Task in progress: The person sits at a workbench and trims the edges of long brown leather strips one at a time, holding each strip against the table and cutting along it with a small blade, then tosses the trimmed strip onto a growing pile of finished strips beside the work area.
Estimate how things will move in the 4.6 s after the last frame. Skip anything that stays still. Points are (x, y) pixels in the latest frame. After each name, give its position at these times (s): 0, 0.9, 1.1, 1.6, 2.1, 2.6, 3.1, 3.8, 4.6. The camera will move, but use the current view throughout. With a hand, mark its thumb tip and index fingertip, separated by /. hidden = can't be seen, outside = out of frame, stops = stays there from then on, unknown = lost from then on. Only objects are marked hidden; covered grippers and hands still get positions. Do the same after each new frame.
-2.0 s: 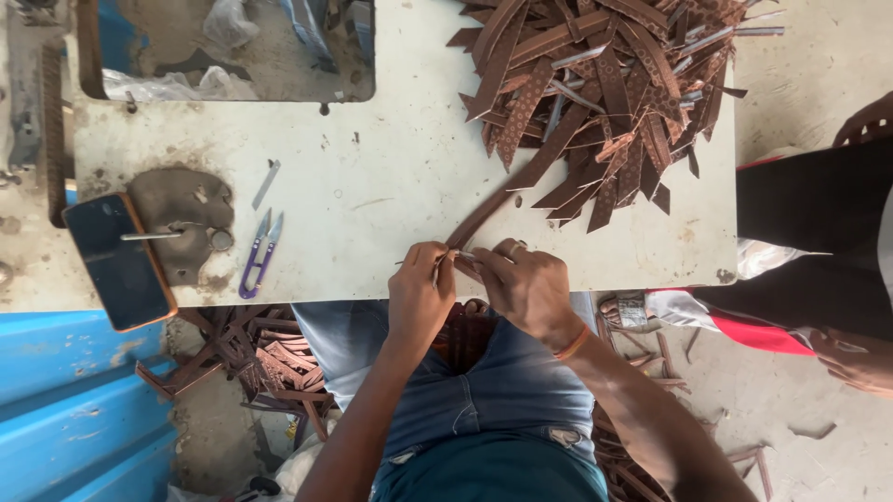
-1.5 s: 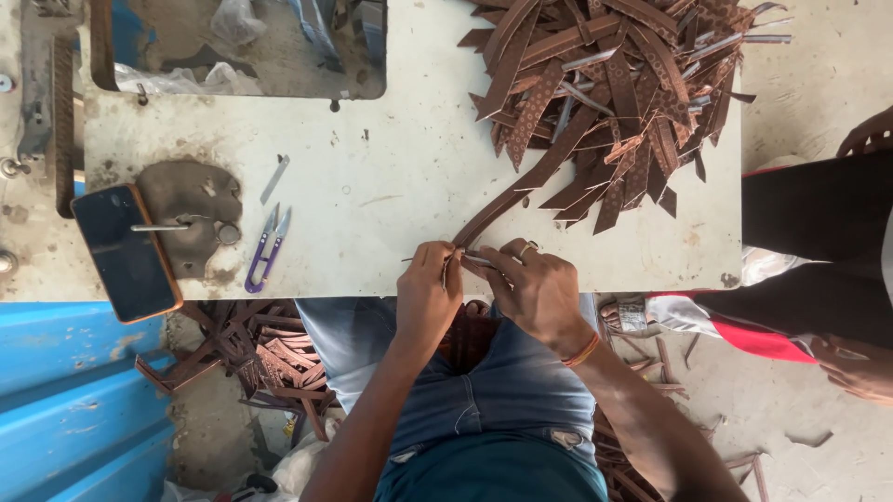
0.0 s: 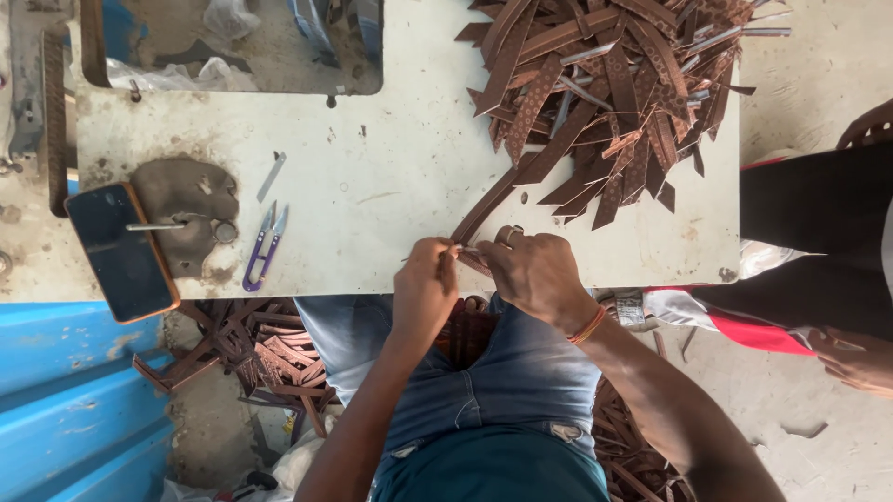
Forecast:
dark-handled thread snips: (473, 251) (482, 251) (476, 249) (474, 253) (490, 255) (474, 252) (465, 253) (488, 253) (489, 263)
left hand: (450, 250)/(447, 251) (455, 252)/(448, 252) (454, 252)/(447, 252) (449, 250)/(445, 255) (434, 250)/(434, 253) (441, 257)/(430, 257) (443, 257)/(432, 257) (432, 251)/(421, 254) (458, 270)/(444, 255)
right hand: (486, 257)/(485, 251) (486, 255)/(484, 243) (479, 254)/(479, 244) (477, 263)/(478, 251) (490, 258)/(496, 245) (472, 258)/(475, 246) (464, 261)/(460, 247) (482, 245)/(477, 243) (473, 265)/(484, 260)

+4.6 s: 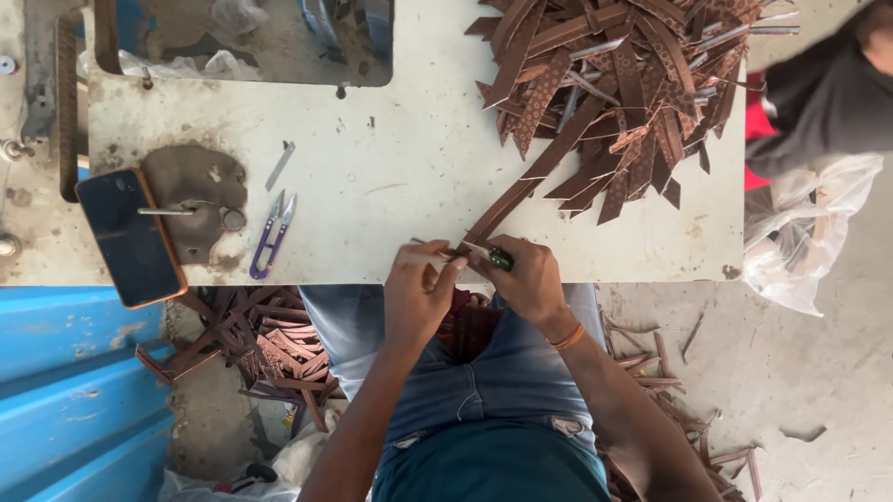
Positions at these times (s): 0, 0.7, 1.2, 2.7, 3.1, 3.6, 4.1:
dark-handled thread snips: (491, 255) (475, 254) (479, 258) hidden (570, 112) (535, 248) (562, 148)
V-shaped brown leather strap: (472, 243) (467, 244) (464, 245) (274, 324) hidden hidden hidden
V-shaped brown leather strap: hidden hidden hidden hidden hidden (463, 190) (395, 220)
patterned brown leather strap with grey stem: hidden hidden hidden hidden hidden (507, 190) (537, 160)
left hand: (460, 262)/(446, 246) (451, 248)/(444, 248) (447, 249)/(440, 247) (472, 311)/(463, 308) (495, 325)/(494, 322) (473, 216)/(485, 216) (384, 252)/(398, 240)
right hand: (475, 257)/(486, 252) (473, 258)/(476, 247) (472, 263)/(479, 248) (580, 165)/(589, 170) (539, 137)/(535, 154) (519, 248)/(509, 247) (545, 145)/(551, 138)

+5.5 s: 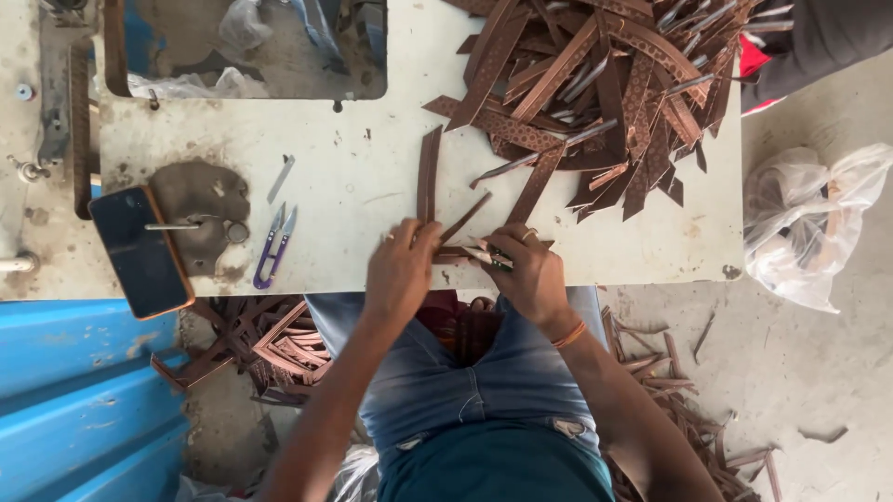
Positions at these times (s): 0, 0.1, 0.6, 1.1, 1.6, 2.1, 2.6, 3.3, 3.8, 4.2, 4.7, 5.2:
dark-handled thread snips: (491, 257) (493, 256) (510, 264) (516, 263) (516, 263) (506, 265) (509, 262) (469, 257) (465, 257) (479, 258) (485, 264) (470, 260)
V-shaped brown leather strap: (428, 234) (430, 240) (454, 244) (455, 249) (460, 241) (447, 249) (452, 253) (449, 250) (452, 250) (450, 249) (454, 254) (454, 256)
left hand: (437, 251)/(439, 231) (453, 254)/(444, 229) (468, 250)/(457, 242) (450, 281)/(468, 252) (482, 243)/(458, 260) (452, 255)/(438, 257) (449, 254)/(441, 258) (450, 258)/(443, 256) (452, 258)/(445, 257) (453, 256)/(445, 256) (452, 261)/(450, 256) (454, 266)/(451, 262)
right hand: (480, 262)/(489, 238) (478, 264)/(489, 242) (496, 262)/(510, 257) (498, 260)/(515, 259) (502, 263)/(517, 261) (500, 267)/(509, 254) (500, 263)/(508, 250) (487, 258)/(471, 249) (471, 273)/(468, 252) (483, 263)/(479, 242) (484, 264)/(487, 245) (482, 266)/(477, 252)

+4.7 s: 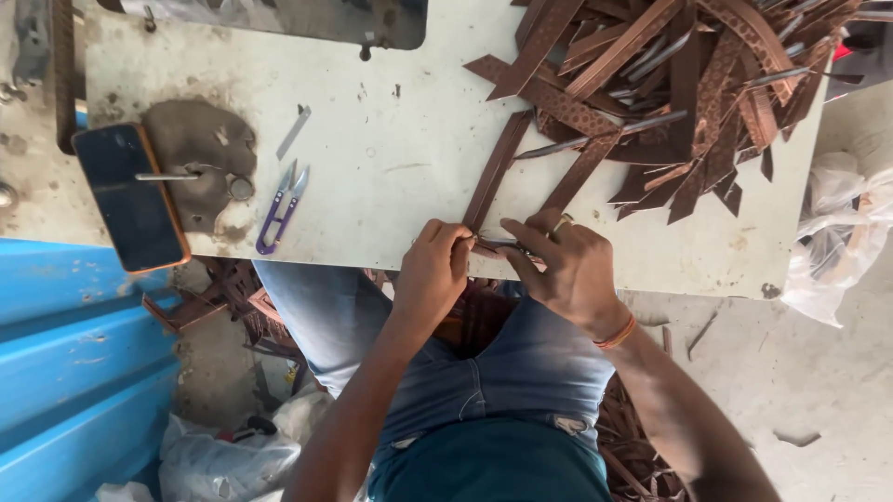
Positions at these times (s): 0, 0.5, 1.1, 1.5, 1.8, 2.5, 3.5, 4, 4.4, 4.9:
dark-handled thread snips: (505, 247) (487, 241) (531, 242) (513, 240) (506, 248) (487, 244) (478, 239) (506, 244) (500, 245) (484, 241)
V-shaped brown leather strap: (472, 233) (471, 234) (473, 235) (429, 234) (469, 231) stops
left hand: (469, 239)/(466, 234) (469, 245)/(467, 240) (470, 245)/(467, 242) (417, 245)/(418, 240) (472, 235)/(465, 235) (459, 244)/(458, 240) (459, 249)/(459, 243) (453, 248)/(452, 244) (463, 245)/(456, 241) (460, 245)/(459, 239)
right hand: (504, 248)/(510, 228) (500, 248)/(496, 232) (507, 236)/(522, 219) (508, 242)/(510, 224) (497, 245)/(509, 233) (502, 246)/(497, 236) (492, 232)/(485, 227) (504, 243)/(508, 227) (501, 249)/(500, 231) (500, 240)/(484, 230)

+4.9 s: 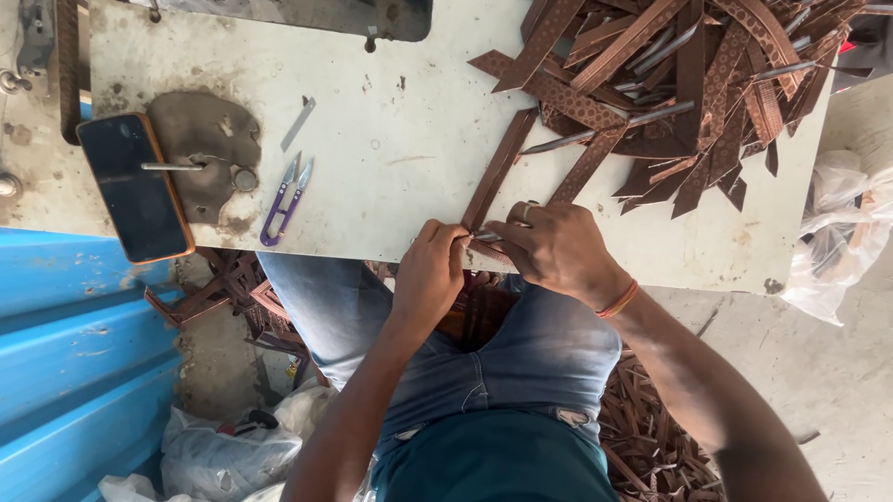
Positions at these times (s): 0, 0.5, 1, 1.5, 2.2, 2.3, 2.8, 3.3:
dark-handled thread snips: (488, 236) (502, 242) (502, 243) (492, 237) (512, 234) (497, 252) (505, 255) (490, 238)
left hand: (464, 239)/(463, 234) (456, 237)/(453, 235) (448, 238)/(453, 230) (447, 243)/(451, 234) (445, 240)/(448, 235) (447, 240)/(450, 236) (451, 250)/(450, 247) (458, 231)/(455, 233)
right hand: (505, 235)/(489, 224) (486, 243)/(506, 226) (500, 246)/(502, 228) (499, 239)/(502, 237) (491, 241)/(506, 209) (483, 253)/(489, 244) (497, 256)/(492, 243) (500, 244)/(495, 224)

